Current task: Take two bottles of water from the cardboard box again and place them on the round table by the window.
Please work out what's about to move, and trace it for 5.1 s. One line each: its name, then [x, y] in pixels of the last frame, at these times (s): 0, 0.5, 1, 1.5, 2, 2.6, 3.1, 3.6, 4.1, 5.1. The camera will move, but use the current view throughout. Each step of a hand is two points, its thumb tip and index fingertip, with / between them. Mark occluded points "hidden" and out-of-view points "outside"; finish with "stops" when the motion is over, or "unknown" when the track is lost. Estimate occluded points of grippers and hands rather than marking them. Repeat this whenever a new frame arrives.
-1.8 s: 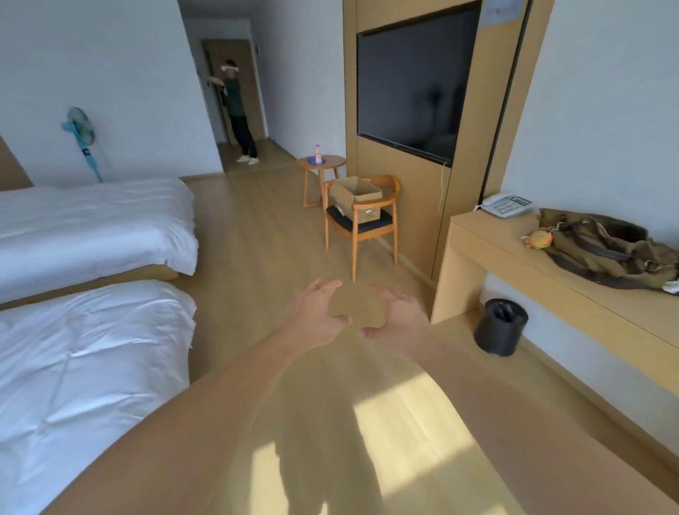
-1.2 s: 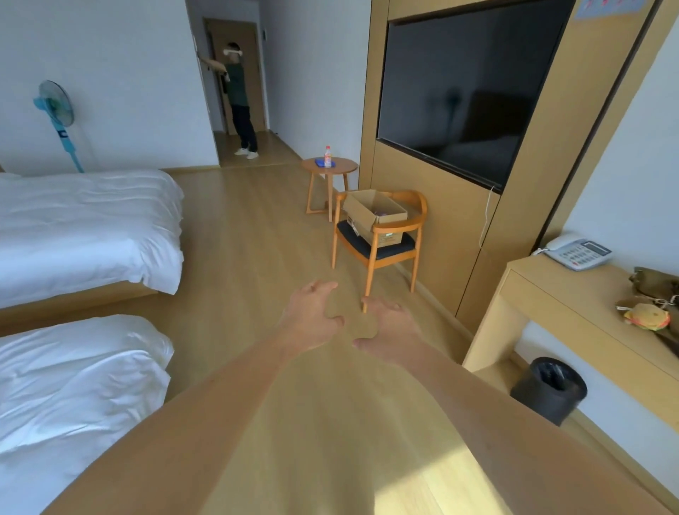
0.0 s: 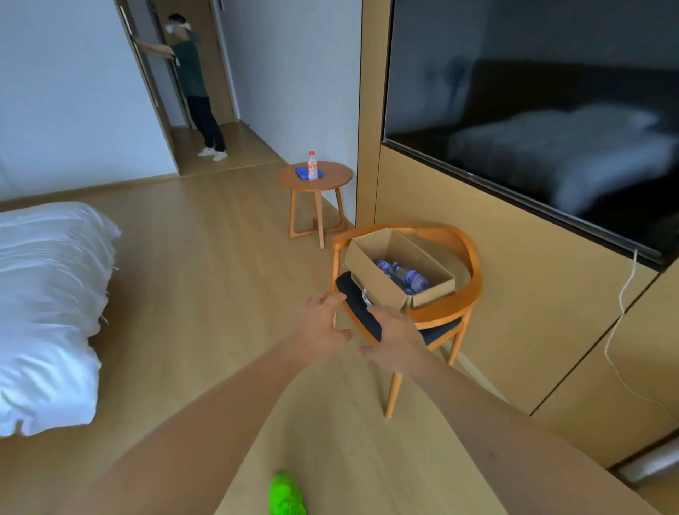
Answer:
clear water bottle with blue cap: hidden hidden hidden [378, 284] [378, 284] [374, 282] [386, 253] [428, 198] [453, 169] [356, 352]
clear water bottle with blue cap: hidden hidden hidden [397, 292] [397, 292] [396, 298] [406, 273] [445, 208] [459, 183] [244, 370]
left hand: [349, 331]/[340, 294] [341, 242]/[343, 226] [365, 228]/[369, 218] [384, 235]/[389, 231] [379, 265]/[387, 266] [368, 274]/[383, 274] [387, 248]/[392, 250] [428, 192]/[435, 191] [453, 155]/[463, 160] [319, 317]/[355, 345]
right hand: [356, 349]/[367, 305] [341, 254]/[352, 240] [363, 230]/[376, 231] [382, 235]/[396, 237] [386, 280]/[401, 284] [395, 295]/[399, 297] [393, 269]/[411, 276] [433, 207]/[454, 208] [451, 172]/[475, 181] [280, 341]/[240, 376]

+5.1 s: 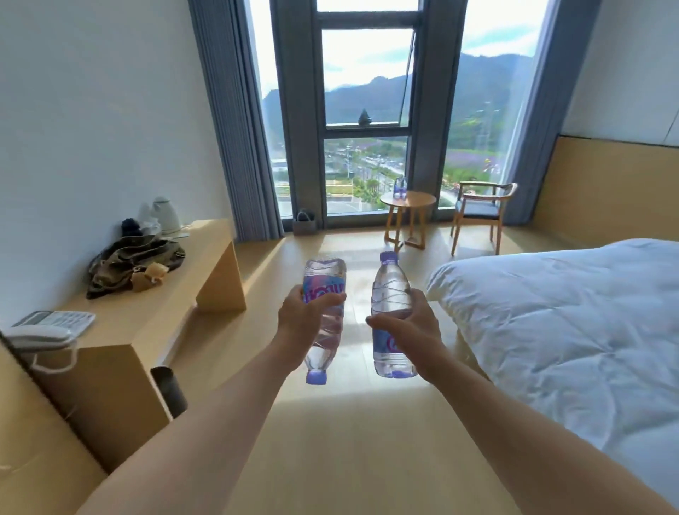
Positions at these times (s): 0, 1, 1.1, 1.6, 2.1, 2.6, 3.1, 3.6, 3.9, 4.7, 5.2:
clear water bottle with blue cap: [323, 317] [383, 221] [386, 217] [398, 191] [399, 180] [403, 172] [408, 167] [406, 168] [404, 172] [402, 184] [401, 192]
clear water bottle with blue cap: [393, 317] [417, 222] [417, 219] [423, 191] [417, 178] [418, 169] [424, 166] [419, 164] [417, 166] [416, 185] [413, 189]
left hand: [342, 292]/[328, 288] [393, 206]/[387, 209] [395, 204]/[390, 207] [407, 178]/[401, 181] [406, 169]/[401, 172] [410, 162]/[406, 166] [415, 159]/[410, 162] [412, 160]/[409, 163] [409, 164]/[406, 168] [407, 178]/[401, 182] [402, 187]/[401, 189]
right hand: [368, 320]/[392, 299] [403, 215]/[420, 210] [405, 213]/[420, 207] [413, 186]/[424, 182] [408, 173]/[417, 171] [411, 164]/[419, 165] [419, 159]/[425, 160] [415, 156]/[419, 159] [416, 157]/[417, 161] [413, 180]/[416, 180] [410, 185]/[412, 184]

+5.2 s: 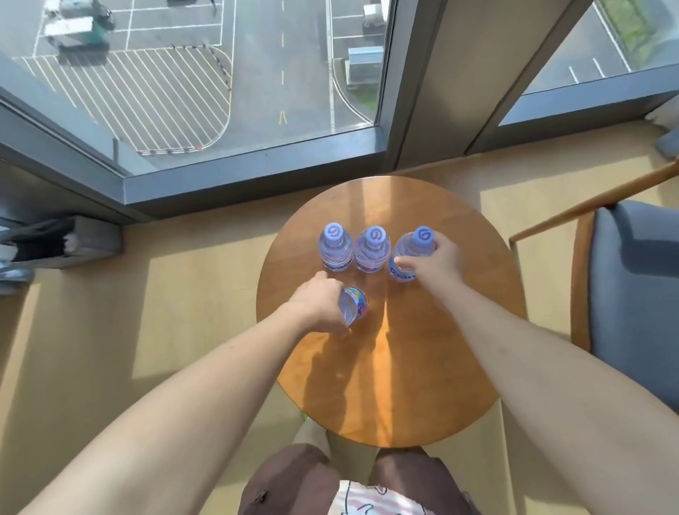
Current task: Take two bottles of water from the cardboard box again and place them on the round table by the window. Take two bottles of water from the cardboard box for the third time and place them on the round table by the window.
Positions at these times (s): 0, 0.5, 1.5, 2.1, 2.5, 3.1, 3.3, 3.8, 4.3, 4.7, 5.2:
clear water bottle with blue cap: [345, 306] [339, 296] [339, 297] [400, 314] [429, 291] [447, 258] [449, 257] [473, 292] [522, 361] hidden hidden
left hand: [342, 331]/[339, 294] [331, 298]/[344, 287] [337, 297]/[346, 284] [408, 333]/[395, 299] [401, 325]/[391, 288] [378, 314]/[369, 289] [379, 311]/[368, 288] [370, 293]/[353, 266] [12, 481]/outside unknown
right hand: [396, 263]/[412, 242] [400, 258]/[409, 233] [375, 248]/[379, 251] [410, 320]/[396, 290] [442, 292]/[443, 280] [462, 253]/[453, 237] [464, 253]/[453, 233] [427, 264]/[414, 218] [101, 427]/[42, 349] outside unknown

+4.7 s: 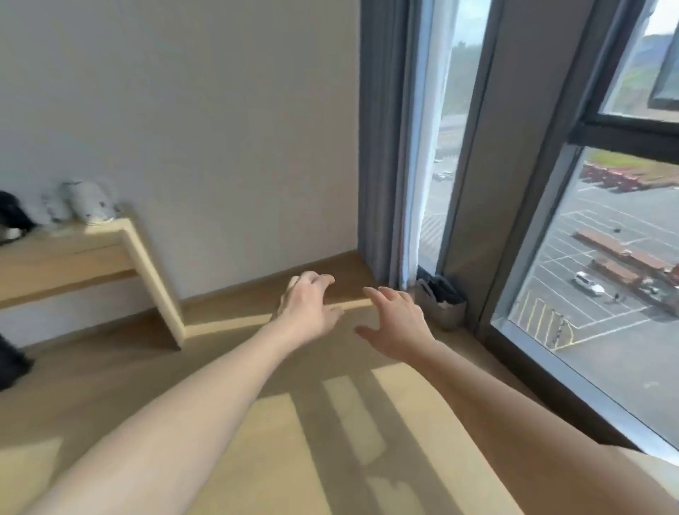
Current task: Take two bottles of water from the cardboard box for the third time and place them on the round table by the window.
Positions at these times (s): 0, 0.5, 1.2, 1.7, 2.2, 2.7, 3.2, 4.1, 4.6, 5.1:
left hand: [342, 306]/[331, 279] outside outside outside unknown
right hand: [354, 327]/[367, 285] outside outside outside outside outside outside outside outside outside

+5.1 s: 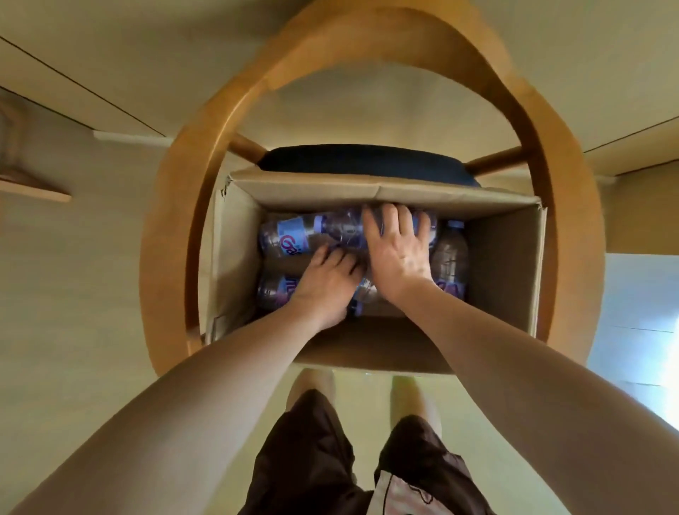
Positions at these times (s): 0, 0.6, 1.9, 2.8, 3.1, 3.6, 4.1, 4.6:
clear water bottle with blue cap: [380, 227] [405, 246] hidden hidden hidden hidden hidden hidden
left hand: [345, 301]/[360, 257] [330, 305]/[339, 261] unknown
right hand: [381, 272]/[373, 211] [397, 276]/[419, 226] unknown

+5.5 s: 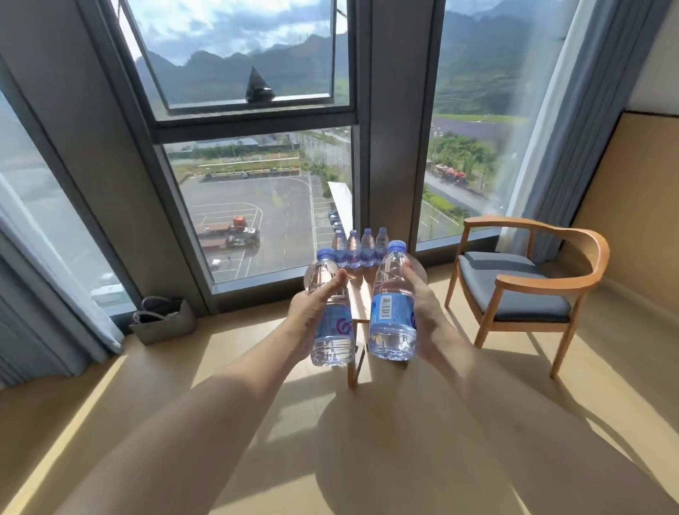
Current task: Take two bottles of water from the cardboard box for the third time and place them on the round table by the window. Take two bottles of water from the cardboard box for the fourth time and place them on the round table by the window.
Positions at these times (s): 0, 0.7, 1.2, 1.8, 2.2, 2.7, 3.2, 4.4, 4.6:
clear water bottle with blue cap: [330, 310] [337, 234] [337, 231] [343, 251] [344, 251] [346, 249] [346, 243] hidden hidden
clear water bottle with blue cap: [394, 304] [371, 227] [363, 231] [362, 248] [361, 250] [360, 245] [358, 238] hidden hidden
left hand: [350, 275]/[343, 290] [348, 217]/[340, 224] [347, 224]/[341, 226] [346, 253]/[345, 248] [344, 254]/[345, 245] [342, 253]/[343, 243] [349, 247]/[345, 236] [238, 201]/[213, 193] [199, 230]/[163, 223]
right hand: [397, 265]/[380, 274] [368, 209]/[367, 213] [360, 222]/[363, 225] [355, 247]/[365, 246] [353, 250]/[365, 248] [354, 246]/[362, 241] [353, 239]/[358, 237] [253, 212]/[233, 189] [217, 238]/[185, 210]

